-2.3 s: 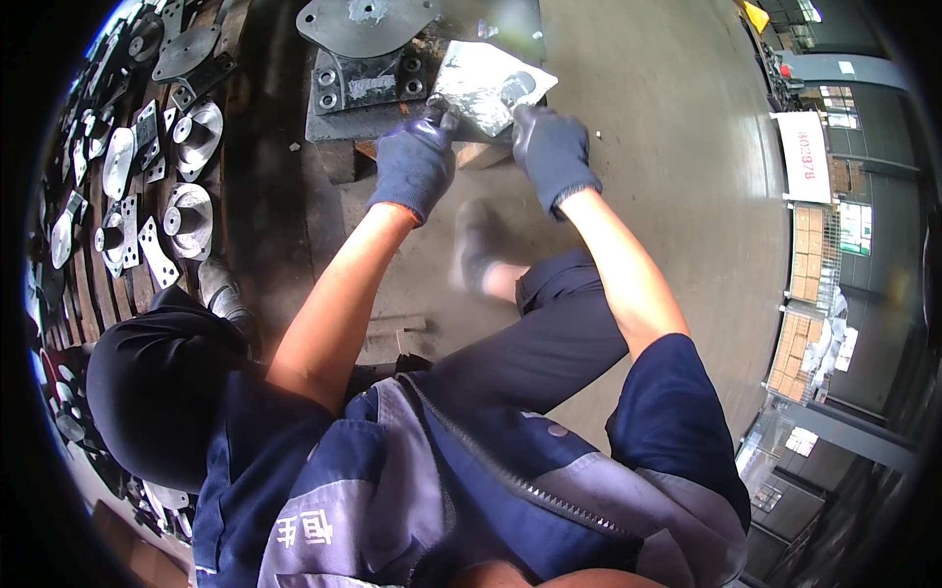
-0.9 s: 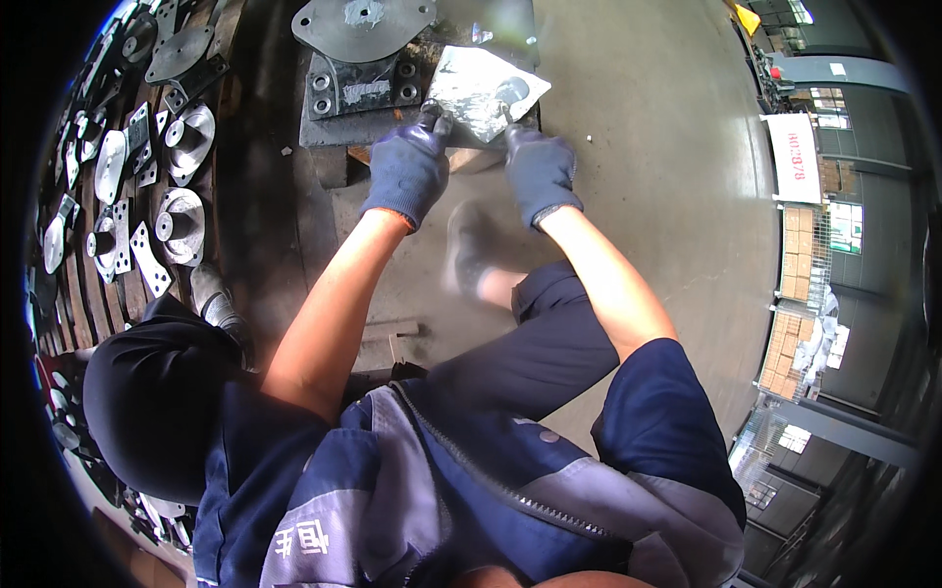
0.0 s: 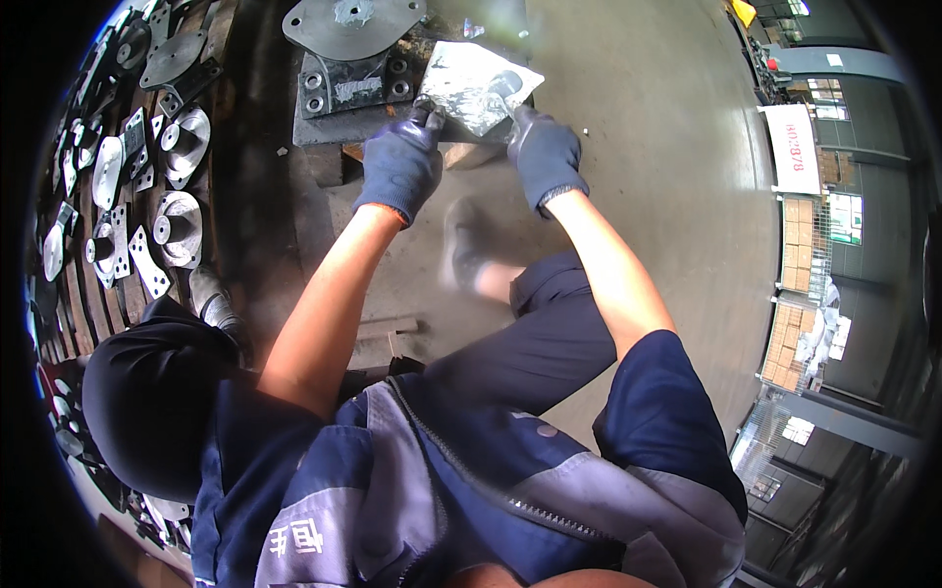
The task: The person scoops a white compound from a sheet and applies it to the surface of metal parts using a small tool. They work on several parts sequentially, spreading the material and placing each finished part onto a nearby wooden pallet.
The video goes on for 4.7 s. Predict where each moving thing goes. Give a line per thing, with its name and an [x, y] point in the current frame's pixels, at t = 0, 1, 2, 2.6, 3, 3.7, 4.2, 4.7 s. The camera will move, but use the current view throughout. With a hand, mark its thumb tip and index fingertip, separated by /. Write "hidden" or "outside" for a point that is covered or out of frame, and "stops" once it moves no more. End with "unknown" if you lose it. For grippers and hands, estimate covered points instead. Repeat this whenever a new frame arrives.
right hand: [510, 134]/[512, 124] [520, 123]/[526, 126] [520, 123]/[527, 127] [512, 118]/[516, 119] [515, 114]/[516, 111] [508, 118]/[507, 125] [504, 129]/[509, 133] [509, 130]/[504, 122]

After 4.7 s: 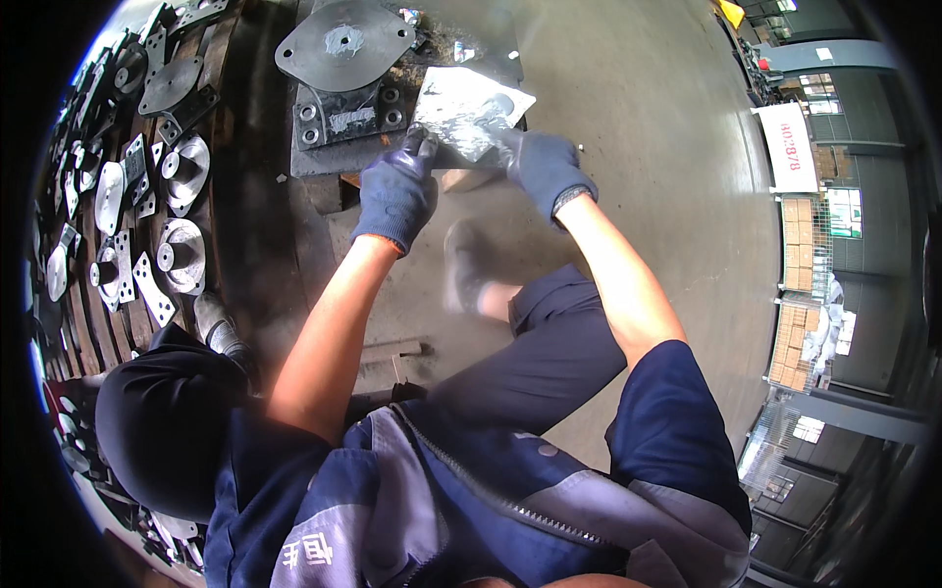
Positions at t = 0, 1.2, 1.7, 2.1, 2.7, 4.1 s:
right hand: [507, 152]/[501, 143] [510, 149]/[516, 152] [492, 152]/[492, 162] [498, 144]/[502, 141] [495, 171]/[498, 170] [508, 152]/[506, 159]

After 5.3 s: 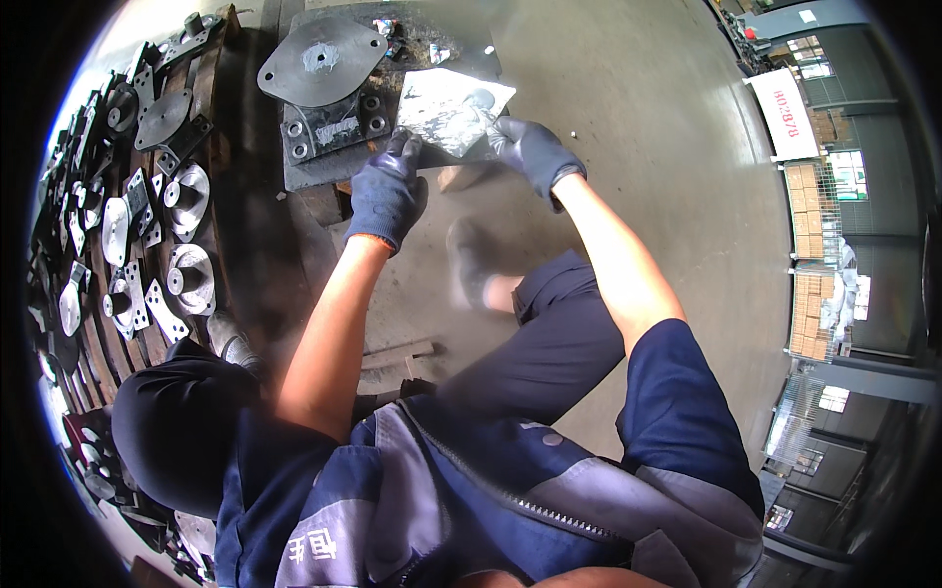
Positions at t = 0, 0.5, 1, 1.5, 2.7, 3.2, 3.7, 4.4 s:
right hand: [491, 144]/[485, 144] [498, 168]/[496, 162] [501, 143]/[499, 129] [500, 174]/[499, 167] [495, 174]/[494, 168] [499, 169]/[502, 162] [510, 168]/[505, 161] [510, 138]/[512, 134]

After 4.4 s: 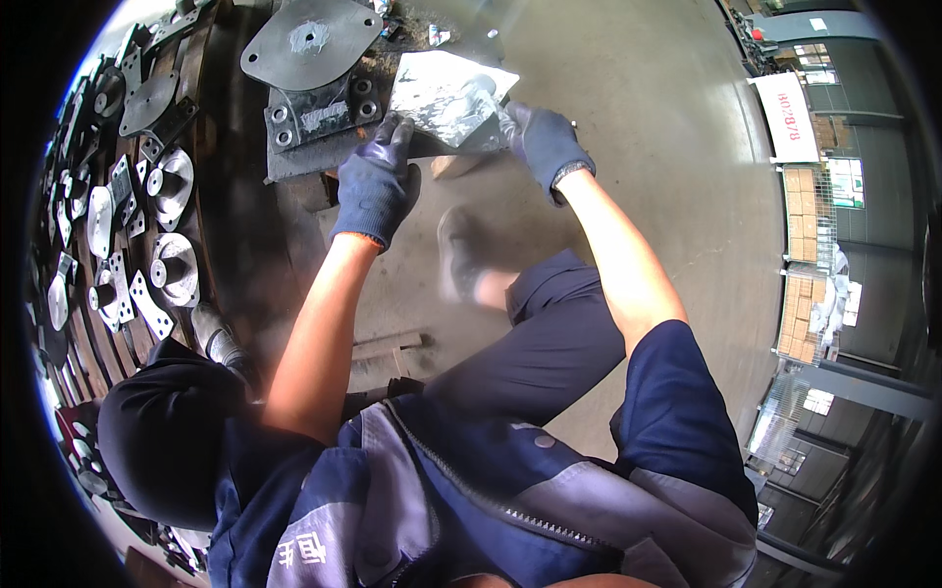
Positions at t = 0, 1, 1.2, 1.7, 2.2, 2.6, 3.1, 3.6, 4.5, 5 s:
small flat metal spatula: [499, 112] [488, 112] [494, 117] [489, 117] [485, 124] [480, 124] [490, 114] [488, 110] [493, 109] [504, 113]
right hand: [504, 126]/[506, 122] [501, 133]/[488, 120] [506, 133]/[493, 117] [505, 141]/[504, 141] [493, 140]/[497, 136] [487, 151]/[488, 144] [498, 136]/[495, 128] [500, 132]/[500, 128] [499, 129]/[501, 122] [513, 111]/[497, 121]

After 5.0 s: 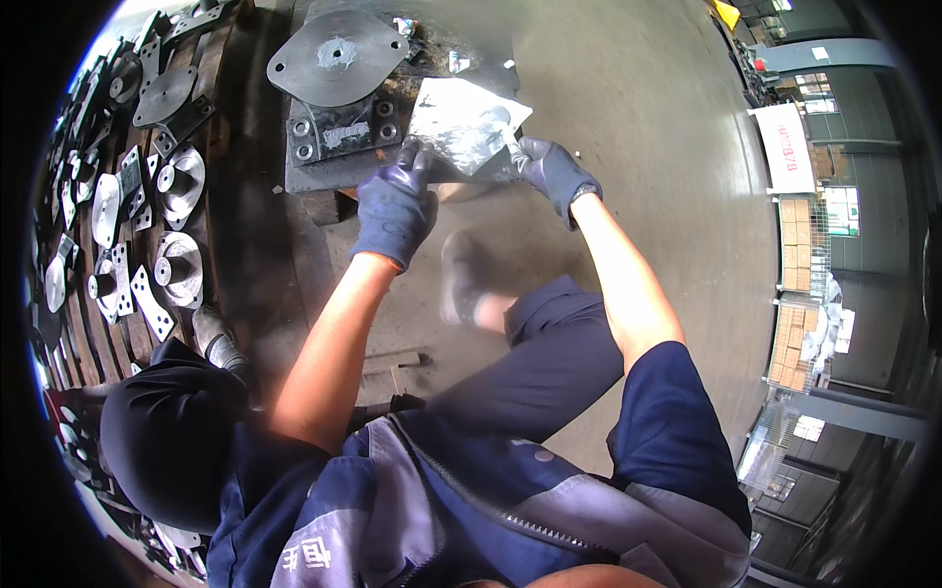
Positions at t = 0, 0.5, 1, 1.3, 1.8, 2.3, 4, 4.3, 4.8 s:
small flat metal spatula: [511, 143] [505, 148] [506, 141] [495, 145] [496, 155] [493, 154] [486, 163] [485, 163] [505, 157]
right hand: [520, 141]/[504, 150] [513, 140]/[495, 141] [514, 138]/[497, 138] [498, 150]/[484, 149] [492, 167]/[487, 167] [506, 181]/[503, 171] [489, 196]/[488, 187] [490, 193]/[486, 196] [512, 180]/[508, 179]

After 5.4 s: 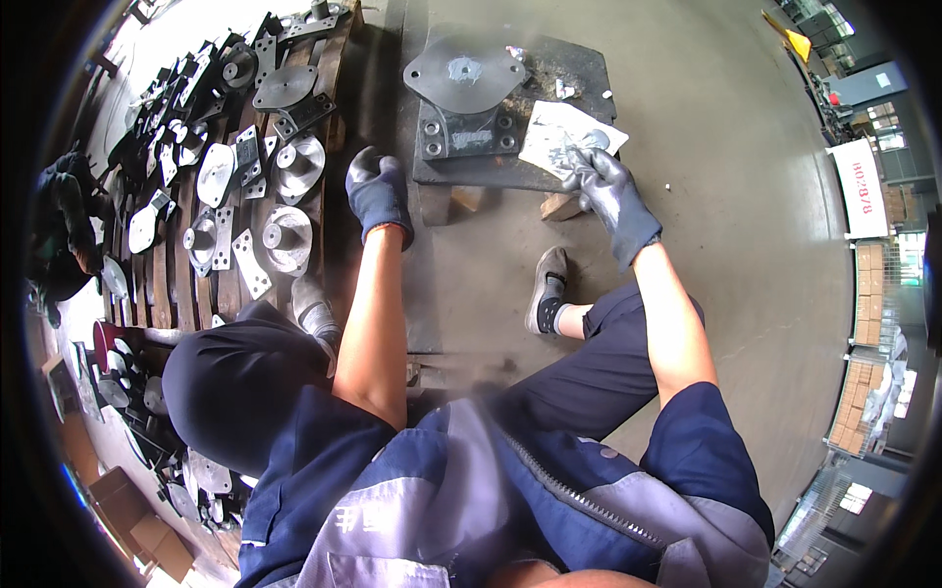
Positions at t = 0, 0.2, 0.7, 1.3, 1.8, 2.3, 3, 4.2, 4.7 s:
small flat metal spatula: [578, 159] [558, 161] [618, 179] [606, 185] [596, 189] [596, 187] [550, 157] [517, 113] [513, 112]
left hand: [384, 162]/[370, 154] [378, 160]/[369, 154] [409, 63]/[419, 68] [392, 94]/[399, 87] [385, 76]/[393, 75] [392, 74]/[402, 77] [398, 76]/[409, 81] [384, 73]/[407, 73] [388, 74]/[408, 76]
right hand: [582, 155]/[565, 156] [562, 161]/[549, 167] [625, 201]/[619, 197] [611, 205]/[612, 207] [610, 205]/[604, 210] [607, 208]/[608, 201] [549, 172]/[541, 164] [524, 150]/[534, 142] [535, 142]/[534, 128]

